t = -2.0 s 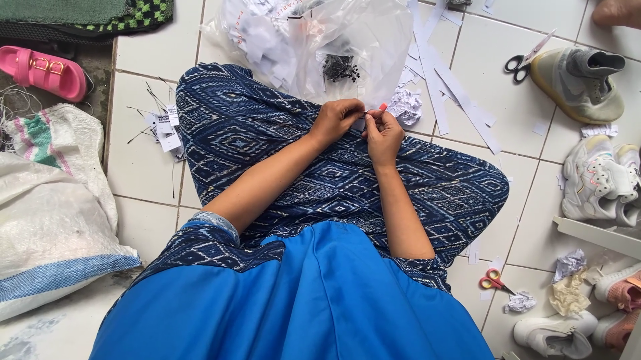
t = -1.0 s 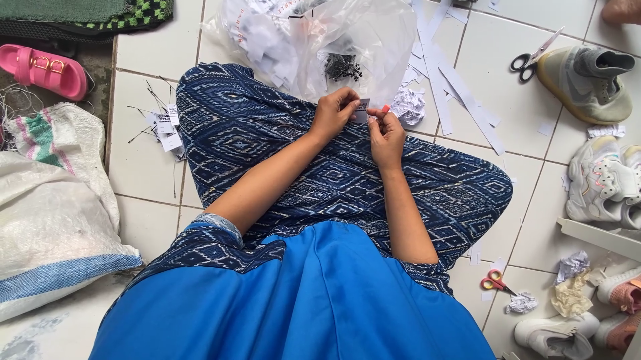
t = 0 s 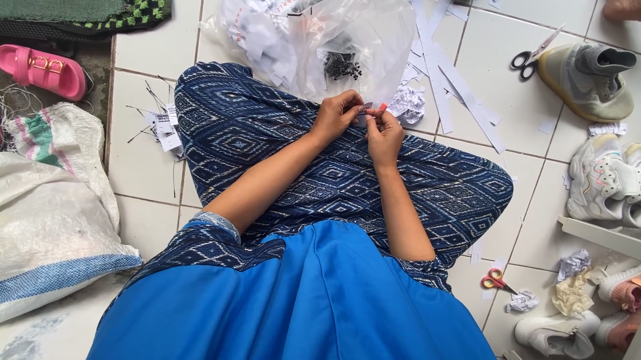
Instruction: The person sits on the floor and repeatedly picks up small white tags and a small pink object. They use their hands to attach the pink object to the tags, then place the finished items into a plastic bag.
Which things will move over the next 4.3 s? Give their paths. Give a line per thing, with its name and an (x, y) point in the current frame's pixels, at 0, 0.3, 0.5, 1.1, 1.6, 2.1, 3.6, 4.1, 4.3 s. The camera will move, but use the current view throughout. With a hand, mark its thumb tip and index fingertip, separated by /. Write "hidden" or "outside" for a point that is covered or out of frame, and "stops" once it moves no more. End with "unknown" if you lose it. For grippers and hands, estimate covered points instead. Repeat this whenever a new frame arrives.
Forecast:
pink-handled piercing tool: (382, 108) (381, 106) (379, 105) (377, 104) (377, 105) (377, 107) (458, 100) stops
small white printed tag: (364, 112) (363, 115) (362, 116) (362, 115) (362, 114) (364, 111) (349, 92) (341, 98) (339, 97)
left hand: (362, 107)/(364, 105) (363, 111)/(365, 110) (363, 109)/(365, 108) (363, 109)/(364, 107) (364, 106)/(364, 106) (362, 105)/(365, 103) (346, 92)/(352, 83) (339, 97)/(343, 86) (335, 98)/(338, 88)
right hand: (368, 116)/(366, 110) (366, 114)/(365, 110) (368, 113)/(366, 110) (367, 112)/(366, 112) (368, 114)/(366, 112) (370, 115)/(367, 112) (440, 105)/(439, 104) (374, 84)/(375, 82) (352, 90)/(361, 92)

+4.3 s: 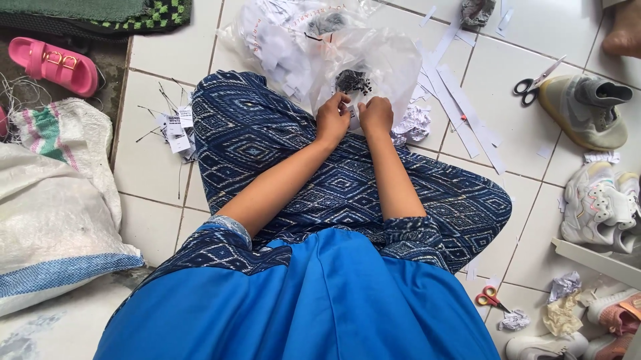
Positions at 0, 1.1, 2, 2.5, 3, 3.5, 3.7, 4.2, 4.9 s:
small white printed tag: (350, 110) (370, 111) (375, 115) stops
thin black tag string: hidden (384, 137) (386, 116) (384, 112) hidden hidden hidden hidden (378, 113)
left hand: (345, 111)/(349, 101) (372, 106)/(374, 105) (369, 115)/(374, 98) (369, 113)/(374, 102) (370, 111)/(374, 102) (370, 113)/(374, 105) (371, 114)/(375, 107) (370, 115)/(375, 110) (369, 114)/(377, 112)
right hand: (361, 104)/(370, 106) (378, 146)/(378, 147) (398, 122)/(390, 117) (385, 114)/(377, 116) (387, 117)/(376, 113) (378, 119)/(375, 121) stops

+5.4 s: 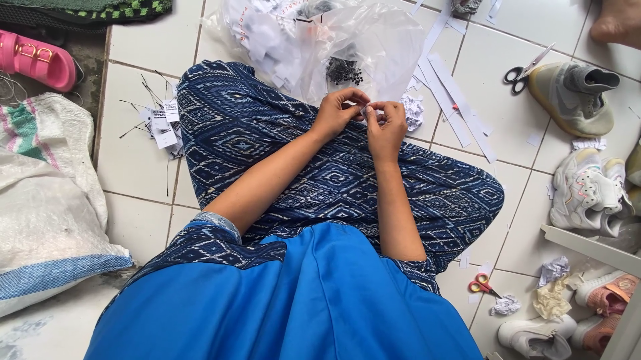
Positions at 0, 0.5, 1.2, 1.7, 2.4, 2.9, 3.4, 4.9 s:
small white printed tag: (365, 112) (363, 121) (364, 125) (365, 126) (366, 126) (366, 130) (371, 124) (183, 68)
thin black tag string: (365, 106) (363, 113) (365, 118) (366, 119) (366, 120) (365, 122) (373, 116) (180, 57)
left hand: (364, 105)/(370, 99) (365, 112)/(370, 101) (367, 118)/(371, 107) (369, 119)/(371, 109) (364, 115)/(369, 107) (351, 95)/(360, 88) (360, 119)/(377, 102) (178, 38)/(168, 36)
right hand: (371, 106)/(370, 107) (371, 116)/(371, 111) (370, 121)/(372, 117) (370, 122)/(372, 119) (371, 124)/(373, 122) (372, 124)/(374, 121) (378, 121)/(379, 119) (363, 123)/(362, 116)

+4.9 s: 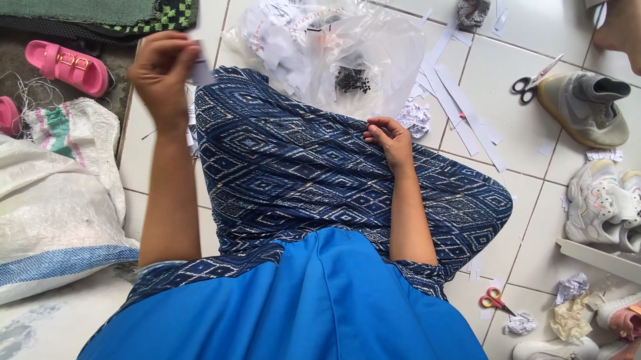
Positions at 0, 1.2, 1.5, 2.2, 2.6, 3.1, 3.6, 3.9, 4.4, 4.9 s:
pink-handled piercing tool: (462, 116) (462, 116) (462, 116) (455, 117) (452, 117) (447, 119) (457, 111) (442, 113) (389, 115) (387, 116)
small white printed tag: hidden hidden (355, 98) (359, 107) (359, 104) (357, 102) (360, 106) (363, 114) (368, 119) (369, 121)
left hand: (198, 43)/(189, 41) (336, 109)/(351, 90) (348, 105)/(355, 79) (355, 109)/(355, 103) (358, 109)/(354, 103) (357, 103)/(363, 88) (359, 105)/(365, 93) (361, 112)/(367, 102) (365, 115)/(368, 110) (366, 115)/(369, 110)
right hand: (369, 128)/(368, 122) (342, 99)/(344, 92) (360, 101)/(358, 91) (451, 121)/(459, 120) (442, 130)/(443, 128) (441, 127)/(448, 126) (451, 122)/(454, 120) (430, 116)/(435, 113) (377, 120)/(378, 118) (375, 121)/(375, 119)

